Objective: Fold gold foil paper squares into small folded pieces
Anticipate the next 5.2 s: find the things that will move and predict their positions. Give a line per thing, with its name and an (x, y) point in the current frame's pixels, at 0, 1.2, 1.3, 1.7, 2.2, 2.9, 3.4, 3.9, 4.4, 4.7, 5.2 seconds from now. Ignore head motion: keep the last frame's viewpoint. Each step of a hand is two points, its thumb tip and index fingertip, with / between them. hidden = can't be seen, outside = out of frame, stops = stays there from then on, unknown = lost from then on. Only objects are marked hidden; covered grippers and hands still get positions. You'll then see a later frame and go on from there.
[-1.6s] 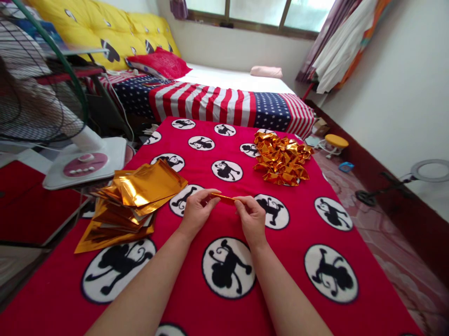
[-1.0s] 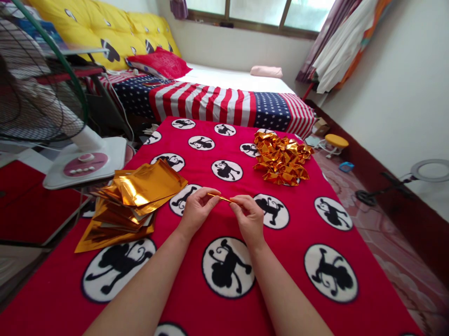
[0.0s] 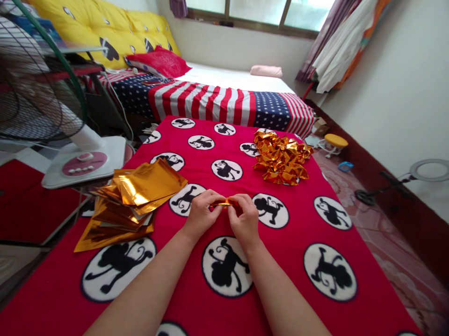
left hand: (221, 203)/(228, 201) (217, 199)/(214, 205) (218, 200)/(214, 207) (216, 202)/(215, 207) (218, 202)/(215, 207) (219, 199)/(215, 209) (221, 199)/(216, 211) (220, 198)/(216, 209) (220, 197)/(216, 210) (222, 200)/(218, 212) (217, 194)/(215, 206)
right hand: (233, 206)/(228, 200) (237, 202)/(231, 203) (238, 203)/(232, 204) (239, 204)/(233, 202) (238, 203)/(233, 206) (237, 204)/(233, 205) (237, 205)/(232, 206) (237, 204)/(232, 208) (237, 203)/(233, 209) (238, 202)/(234, 208) (236, 200)/(235, 206)

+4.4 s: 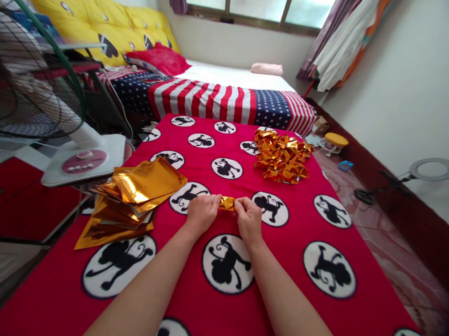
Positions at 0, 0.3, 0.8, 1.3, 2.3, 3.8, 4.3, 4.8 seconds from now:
left hand: (220, 195)/(216, 208) (222, 198)/(218, 210) (217, 192)/(215, 204) (218, 193)/(216, 205) (217, 192)/(213, 208) (220, 194)/(216, 209) (220, 194)/(216, 207) (219, 193)/(221, 186)
right hand: (237, 201)/(233, 207) (238, 200)/(234, 206) (236, 198)/(235, 204) (235, 199)/(234, 205) (235, 199)/(234, 205) (239, 199)/(234, 205) (240, 197)/(236, 198) (242, 198)/(238, 195)

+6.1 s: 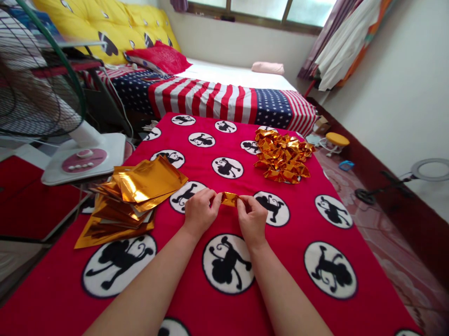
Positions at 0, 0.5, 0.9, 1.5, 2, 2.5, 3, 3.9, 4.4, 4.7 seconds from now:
folded gold foil piece: (229, 199) (229, 199) (230, 200) (228, 202) (295, 190) (311, 181) stops
left hand: (219, 193)/(215, 204) (219, 194)/(216, 205) (221, 195)/(218, 206) (222, 196)/(219, 205) (213, 189)/(216, 195) (213, 188)/(216, 195) (215, 187)/(217, 195) (206, 184)/(207, 184) (185, 180)/(158, 169) (180, 178)/(172, 173)
right hand: (240, 201)/(236, 199) (240, 199)/(238, 198) (242, 199)/(239, 201) (239, 201)/(236, 203) (307, 192)/(306, 190) (319, 185)/(320, 181) (255, 186)/(257, 201) (242, 192)/(248, 203) stops

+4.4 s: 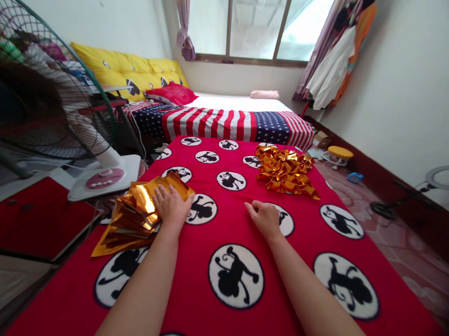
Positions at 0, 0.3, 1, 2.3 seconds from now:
gold foil sheet with white back: (160, 193) (161, 192) (229, 196) (233, 208)
left hand: (192, 193)/(168, 184) (188, 191)/(181, 186) (209, 176)/(212, 181) (221, 210)/(237, 203)
right hand: (247, 203)/(255, 215) (247, 203)/(255, 215) (251, 203)/(252, 201) (251, 217)/(238, 212)

